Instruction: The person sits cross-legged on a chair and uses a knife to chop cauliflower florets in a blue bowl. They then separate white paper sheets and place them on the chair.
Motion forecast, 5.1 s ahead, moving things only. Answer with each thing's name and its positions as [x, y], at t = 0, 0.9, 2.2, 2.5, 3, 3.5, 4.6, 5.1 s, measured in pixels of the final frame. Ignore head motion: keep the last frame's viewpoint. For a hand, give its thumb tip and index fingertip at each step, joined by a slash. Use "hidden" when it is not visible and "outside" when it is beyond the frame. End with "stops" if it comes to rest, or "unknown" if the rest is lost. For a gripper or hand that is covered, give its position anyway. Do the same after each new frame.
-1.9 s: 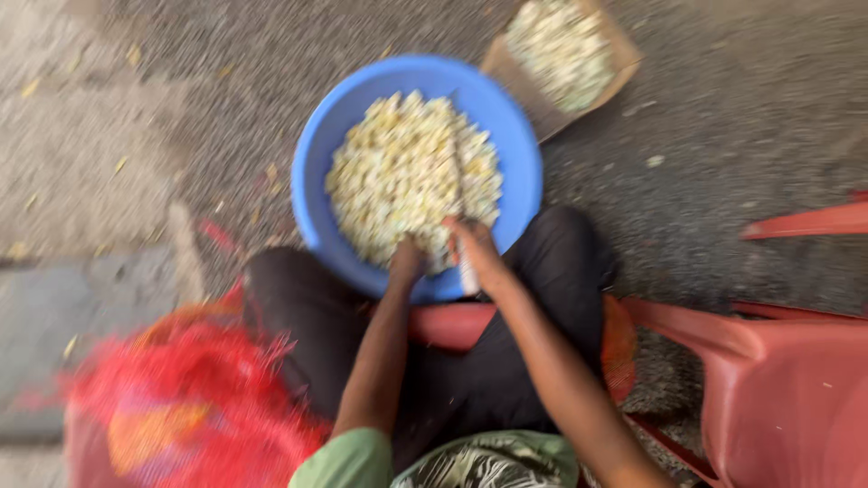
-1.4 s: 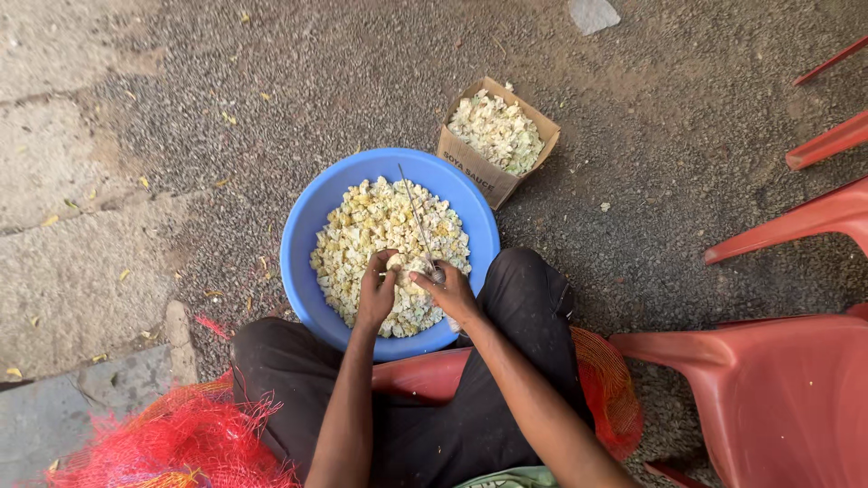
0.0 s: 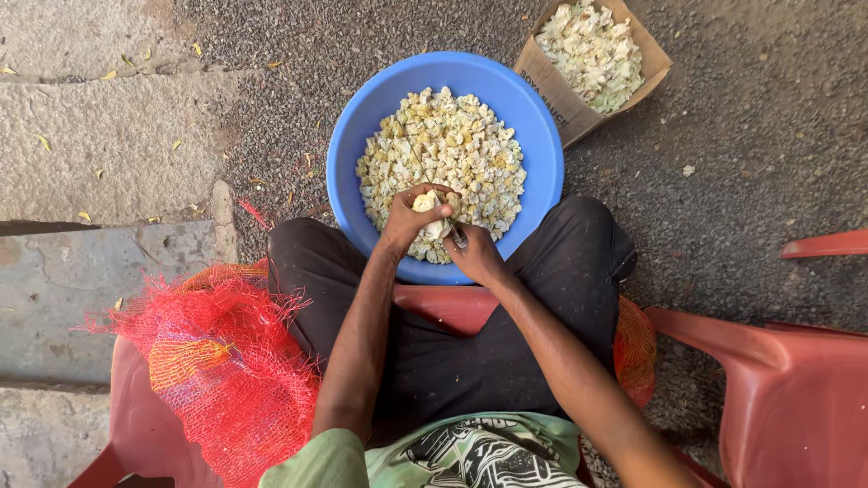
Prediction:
long knife with white handle: [433, 187] [496, 165] [477, 179] [474, 166] [444, 183] [437, 194] [432, 197] [475, 175]
cauliflower chunk: [431, 211] [441, 216] [452, 220] [430, 198] [429, 195] [426, 198] [426, 204] [432, 209]
left hand: [449, 210]/[447, 195] [439, 202]/[446, 180] [460, 224]/[452, 205] [443, 198]/[437, 177] [446, 198]/[436, 176] [447, 200]/[430, 181] [444, 201]/[438, 193] [407, 174]/[427, 165]
right hand: [443, 239]/[448, 237] [468, 211]/[470, 209] [468, 206]/[460, 208] [465, 211]/[462, 216] [455, 231]/[461, 239] [451, 236]/[455, 238] [452, 236]/[458, 240] [458, 217]/[461, 214]

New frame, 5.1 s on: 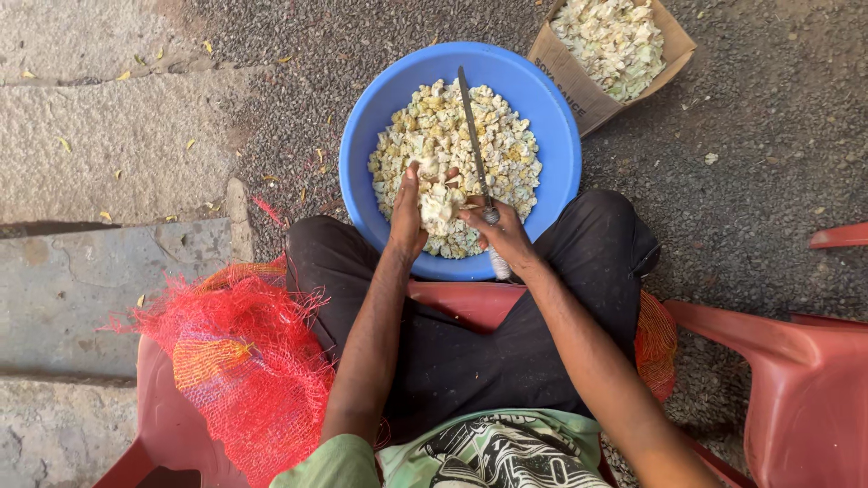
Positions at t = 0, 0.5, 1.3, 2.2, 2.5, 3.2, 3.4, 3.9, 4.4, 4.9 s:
long knife with white handle: [480, 169] [453, 221] [479, 171] [493, 186] [483, 168] [492, 163] [489, 153] [445, 173] [436, 191] [456, 164]
cauliflower chunk: [437, 206] [435, 205] [454, 208] [452, 203] [427, 198] [456, 206] [457, 193] [435, 192] [427, 195] [438, 197]
left hand: [410, 171]/[430, 161] [421, 183]/[440, 179] [456, 199]/[457, 173] [455, 200]/[446, 188] [425, 186]/[416, 174] [426, 179]/[431, 173] [436, 186]/[442, 172] [408, 172]/[428, 177] [442, 187]/[445, 182] [442, 184]/[446, 175]
right hand: [464, 213]/[466, 210] [452, 235]/[460, 243] [466, 210]/[472, 213] [472, 208]/[488, 194] [477, 210]/[489, 187] [488, 195]/[475, 206] [473, 196]/[468, 199] [455, 220]/[463, 215] [450, 231]/[461, 222] [459, 220]/[462, 224]

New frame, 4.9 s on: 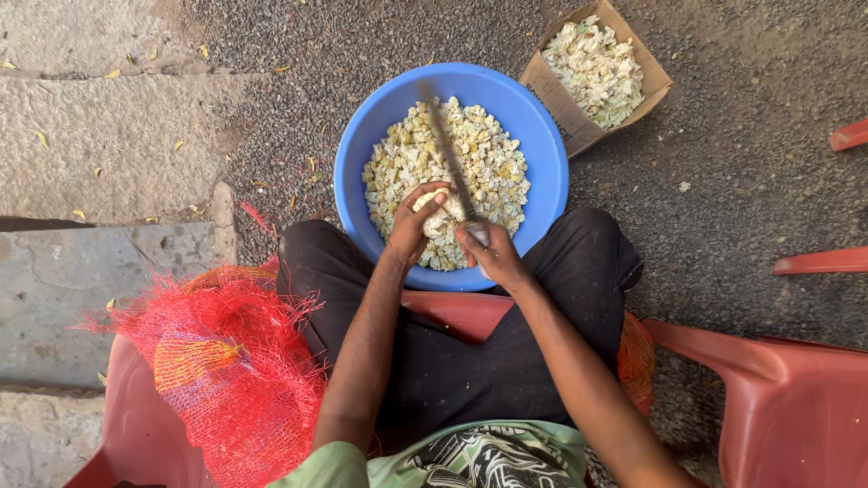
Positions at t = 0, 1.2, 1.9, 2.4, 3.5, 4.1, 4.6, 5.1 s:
long knife with white handle: [457, 180] [531, 151] [495, 167] [488, 167] [484, 165] [490, 168] [432, 213] [440, 215]
cauliflower chunk: [438, 211] [465, 213] [465, 208] [469, 218] [460, 218] [455, 221] [428, 225] [435, 220]
left hand: [444, 199]/[447, 190] [466, 216]/[458, 202] [472, 216]/[463, 199] [475, 219]/[470, 205] [460, 218]/[455, 205] [449, 200]/[455, 202] [409, 200]/[441, 190] [398, 184]/[438, 172]
right hand: [457, 235]/[459, 239] [480, 224]/[490, 209] [473, 223]/[481, 199] [471, 227]/[482, 214] [471, 227]/[488, 219] [467, 220]/[468, 214] [444, 259]/[451, 251] [451, 249]/[453, 242]

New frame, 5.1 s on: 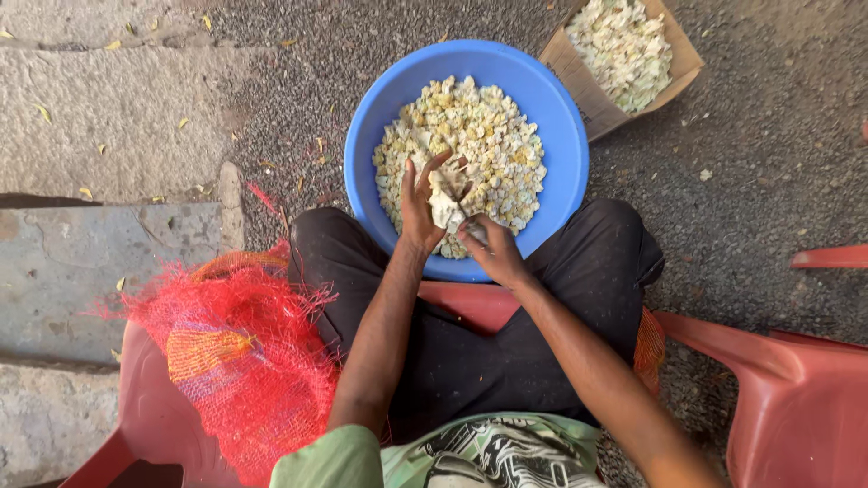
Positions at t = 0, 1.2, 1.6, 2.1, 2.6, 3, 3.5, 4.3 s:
long knife with white handle: [449, 198] [507, 159] [504, 153] [503, 160] [545, 142] [621, 126] [628, 114] [581, 106]
cauliflower chunk: [443, 203] [479, 199] [475, 197] [474, 199] [427, 177] hidden hidden hidden
small cauliflower floret: hidden hidden hidden hidden hidden hidden [517, 140] [489, 151]
left hand: [407, 166]/[448, 154] [484, 203]/[479, 188] [473, 199]/[470, 186] [476, 206]/[482, 187] [437, 181]/[427, 165] [463, 241]/[462, 203] [522, 186]/[531, 162] [487, 161]/[491, 142]
right hand: [460, 233]/[462, 226] [485, 208]/[491, 197] [479, 209]/[487, 198] [482, 205]/[483, 191] [507, 194]/[513, 183] [586, 145]/[583, 135] [576, 161]/[572, 153] [552, 152]/[551, 144]

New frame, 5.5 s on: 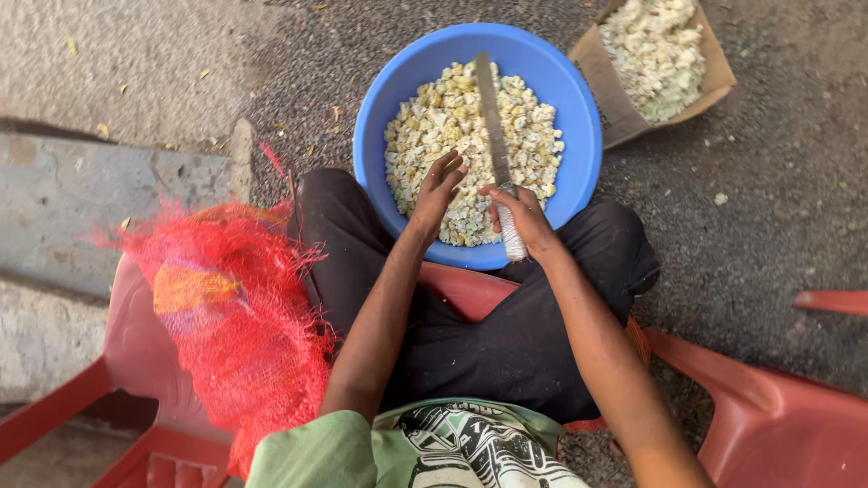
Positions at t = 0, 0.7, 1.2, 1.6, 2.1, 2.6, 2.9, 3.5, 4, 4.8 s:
long knife with white handle: [498, 156] [270, 202] [235, 325] [232, 240] [224, 251] [262, 192] [479, 106] [539, 136] [539, 136] [554, 141]
red mesh sack: [233, 312] [252, 319] [226, 328] [218, 329] [221, 332] [223, 310] stops
cauliflower head: hidden hidden hidden [250, 351] [250, 363] [137, 280] [404, 167] [469, 155] [478, 176] [483, 182]
left hand: [461, 170]/[455, 154] [244, 336]/[230, 295] [155, 378]/[142, 369] [238, 397]/[234, 373] [265, 369]/[260, 335] [150, 282]/[108, 243] [385, 182]/[359, 120] [450, 138]/[455, 131] [482, 158]/[482, 154] [466, 149]/[461, 160]
right hand: [494, 191]/[481, 194] [288, 266]/[292, 260] [244, 357]/[235, 333] [262, 302]/[262, 294] [250, 310]/[249, 299] [268, 273]/[259, 243] [443, 163]/[443, 163] [500, 186]/[497, 183] [498, 184]/[510, 174] [506, 195]/[510, 184]

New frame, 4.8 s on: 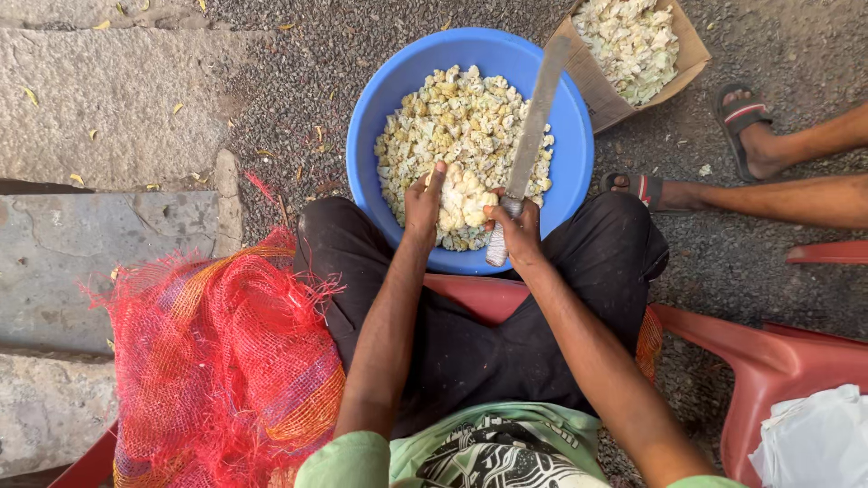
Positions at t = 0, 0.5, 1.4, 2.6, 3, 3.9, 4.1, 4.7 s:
long knife with white handle: [528, 150] [544, 151] [436, 193] [660, 66] [460, 188] [484, 156] [457, 181] [482, 169]
cauliflower head: [462, 198] [482, 191] [435, 178] [452, 185] [452, 180] [463, 194] [447, 182] [461, 191]
left hand: [441, 168]/[437, 176] [438, 174]/[435, 162] [436, 174]/[431, 153] [464, 182]/[459, 164] [416, 160]/[462, 159] [451, 178]/[472, 177] [430, 171]/[449, 162] [450, 169]/[468, 161]
right hand: [488, 210]/[490, 198] [492, 200]/[491, 184] [447, 236]/[457, 233] [619, 82]/[624, 88] [468, 223]/[484, 221] [464, 199]/[474, 194] [460, 219]/[468, 222] [464, 212]/[464, 213]

